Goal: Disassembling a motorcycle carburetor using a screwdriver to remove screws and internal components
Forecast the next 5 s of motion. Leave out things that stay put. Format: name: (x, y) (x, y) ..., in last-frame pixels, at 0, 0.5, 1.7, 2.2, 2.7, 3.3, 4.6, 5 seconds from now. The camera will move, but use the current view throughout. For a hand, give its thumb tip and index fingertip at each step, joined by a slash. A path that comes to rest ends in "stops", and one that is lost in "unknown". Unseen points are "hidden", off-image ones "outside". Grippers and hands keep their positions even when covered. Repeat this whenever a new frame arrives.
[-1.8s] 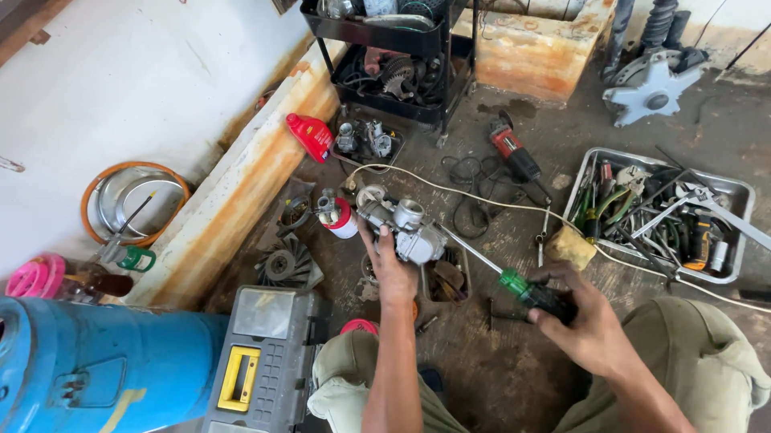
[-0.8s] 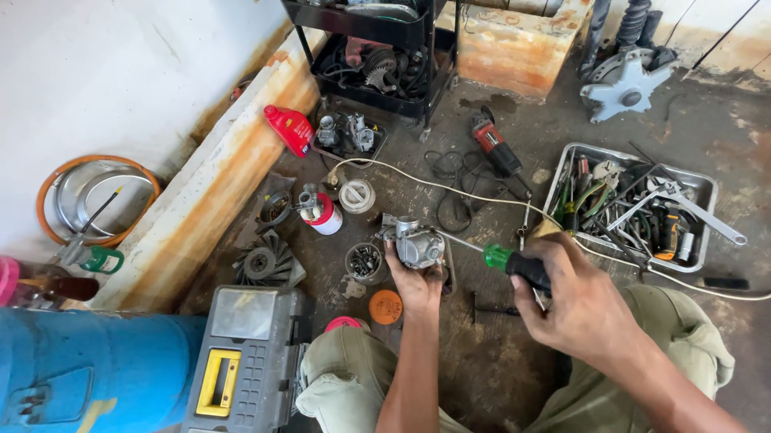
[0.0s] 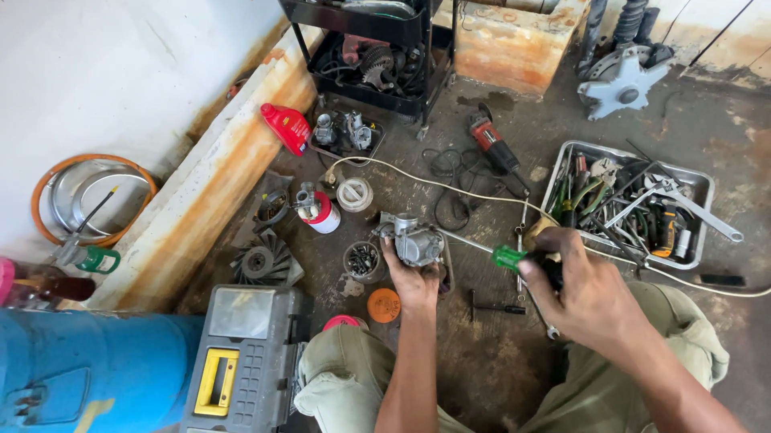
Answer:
silver carburetor with wide flared intake: (413, 242) (412, 241) (407, 240) (405, 239) (407, 239) (411, 242) (457, 258) (455, 251)
green and black screwdriver: (506, 256) (507, 253) (512, 266) (514, 274) (518, 280) (520, 291) (497, 230) (497, 232)
left hand: (384, 242)/(404, 229) (384, 243)/(405, 230) (379, 243)/(371, 222) (381, 241)/(370, 217) (384, 243)/(369, 215) (384, 244)/(370, 213) (476, 266)/(461, 223) (478, 264)/(444, 212)
right hand: (527, 268)/(547, 237) (537, 257)/(558, 234) (528, 293)/(530, 263) (535, 294)/(533, 269) (549, 277)/(529, 269) (528, 310)/(519, 297) (472, 253)/(476, 233) (477, 246)/(482, 236)

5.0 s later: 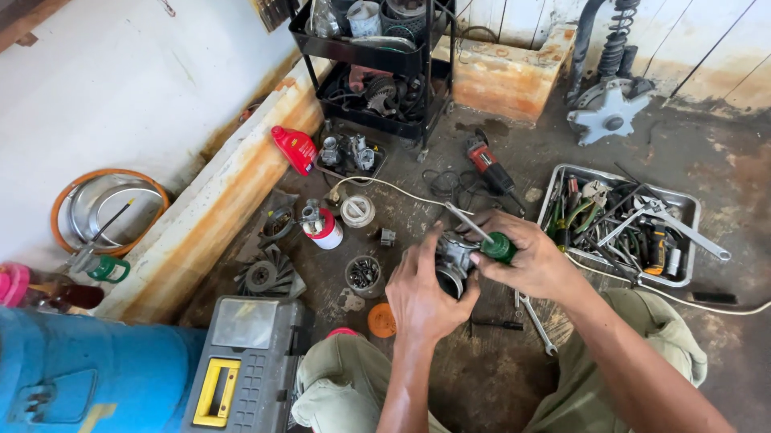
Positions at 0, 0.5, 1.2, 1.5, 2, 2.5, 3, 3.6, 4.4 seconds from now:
silver carburetor with wide flared intake: (453, 262) (453, 268) (456, 268) (458, 271) (457, 270) (458, 271) (458, 270) (463, 275) (471, 288)
green and black screwdriver: (493, 244) (490, 250) (575, 202) (540, 207) (532, 207) (531, 206) (530, 202) (508, 186) (483, 154)
left hand: (475, 275)/(443, 224) (466, 278)/(454, 238) (468, 279)/(456, 247) (470, 277)/(457, 248) (469, 277)/(456, 247) (470, 278)/(458, 247) (469, 280)/(456, 244) (471, 286)/(462, 243) (472, 286)/(463, 241)
right hand: (474, 257)/(478, 248) (472, 264)/(472, 252) (632, 183)/(633, 152) (560, 191)/(564, 147) (547, 192)/(554, 158) (548, 184)/(553, 152) (551, 177)/(561, 138) (501, 177)/(511, 145) (471, 187)/(477, 189)

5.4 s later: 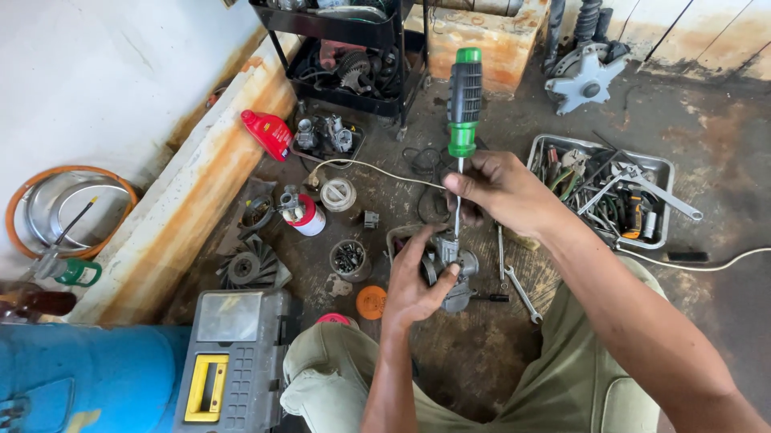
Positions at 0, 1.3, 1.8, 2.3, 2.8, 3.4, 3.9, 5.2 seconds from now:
silver carburetor with wide flared intake: (451, 269) (445, 258) (437, 248) (419, 240) (443, 227) (456, 234) (412, 216) (331, 179)
green and black screwdriver: (461, 137) (495, 146) (562, 116) (477, 217) (491, 201) (490, 199) (463, 189) (469, 269)
left hand: (456, 271)/(443, 226) (460, 265)/(448, 224) (449, 251)/(420, 210) (378, 227)/(394, 195) (459, 273)/(422, 220) (474, 272)/(441, 226) (441, 229)/(389, 206) (350, 179)/(318, 186)
right hand: (449, 179)/(453, 189) (478, 152)/(492, 151) (543, 117)/(546, 113) (456, 241)/(461, 234) (469, 213)/(468, 203) (475, 214)/(473, 203) (435, 201)/(441, 205) (447, 231)/(463, 227)

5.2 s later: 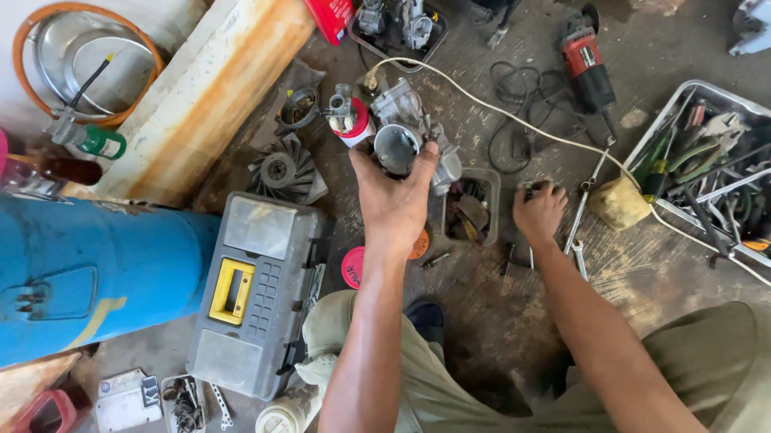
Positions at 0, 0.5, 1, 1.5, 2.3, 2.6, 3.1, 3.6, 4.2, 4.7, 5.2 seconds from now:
silver carburetor with wide flared intake: (410, 135) (356, 163) (319, 149) (272, 224) (240, 245) (243, 243) (237, 260) stops
green and black screwdriver: (531, 241) (515, 236) stops
rectangular plastic tub of tools: (469, 208) (488, 216) (496, 223) (486, 213) stops
left hand: (439, 141)/(386, 134) (378, 163)/(330, 160) (341, 159)/(300, 152) (296, 233)/(252, 227) (256, 240)/(233, 255) (260, 235)/(232, 252) (171, 221)/(270, 165) (264, 97)/(288, 101) outside outside (354, 114)/(322, 99)
right hand: (519, 190)/(541, 190) (512, 208)/(535, 192) (471, 170)/(490, 161) (383, 195)/(381, 179) (324, 221)/(316, 195) (341, 184)/(341, 165) (295, 244)/(253, 193) (377, 104)/(383, 85) outside outside (448, 80)/(456, 80)

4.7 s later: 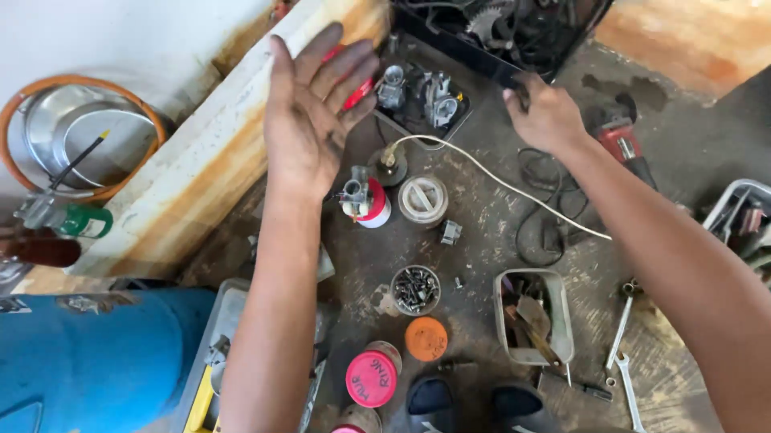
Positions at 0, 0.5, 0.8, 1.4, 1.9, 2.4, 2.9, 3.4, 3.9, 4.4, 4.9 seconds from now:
carburetor body with white floats: (357, 194) (374, 195) (378, 189) (398, 294) outside (448, 397) (439, 402) (431, 401) (435, 422) (435, 407) (435, 384)
silver carburetor float bowl: (451, 232) (451, 232) (469, 247) (542, 293) outside outside outside outside outside outside outside
left hand: (270, 52)/(342, 29) (391, 205)/(354, 177) (394, 201)/(372, 193) (357, 261)/(403, 257) (366, 417)/(423, 373) (390, 380)/(426, 349) (415, 386)/(394, 334) (435, 395)/(393, 345) (476, 426)/(386, 363) (464, 405)/(387, 356) (447, 396)/(397, 337)
right hand: (513, 95)/(521, 80) (499, 177)/(506, 174) (461, 274)/(479, 226) (532, 315)/(546, 241) outside/(638, 402) outside/(633, 430) outside outside/(541, 428) outside/(549, 422) outside/(527, 427) outside

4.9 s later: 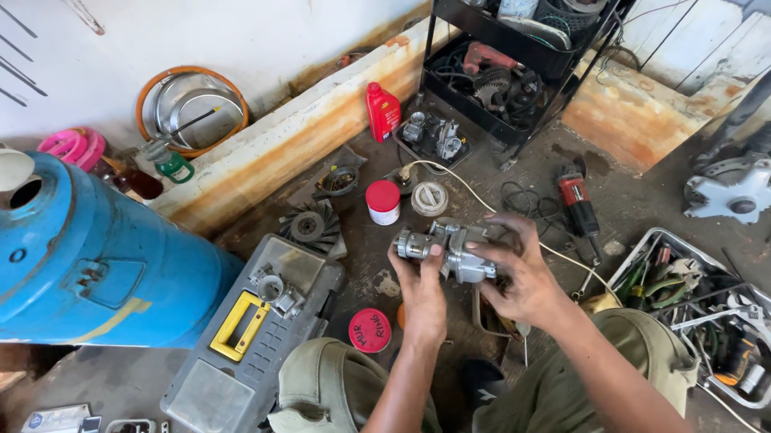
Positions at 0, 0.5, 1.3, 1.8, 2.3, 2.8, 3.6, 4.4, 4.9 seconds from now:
carburetor body with white floats: (431, 245) (425, 252) (347, 227) (379, 226) (402, 228) (414, 233) (419, 233) (383, 235) (391, 238)
silver carburetor float bowl: (473, 259) (472, 265) (383, 221) (408, 234) (409, 247) (419, 254) (423, 253) (389, 244) (398, 245)
small metal screw: hidden hidden hidden hidden (439, 164) (442, 218) (437, 229) hidden hidden
left hand: (439, 246)/(406, 236) (443, 271)/(395, 225) (357, 224)/(326, 233) (366, 228)/(371, 223) (371, 232)/(397, 232) (381, 240)/(406, 241) (390, 244)/(417, 236) (360, 245)/(380, 233) (368, 246)/(389, 236)
right hand: (475, 275)/(468, 246) (465, 283)/(475, 235) (478, 167)/(477, 156) (443, 201)/(447, 198) (441, 168)/(438, 160) (450, 223)/(448, 215) (446, 240)/(444, 224) (449, 198)/(444, 193) (442, 204)/(443, 196)

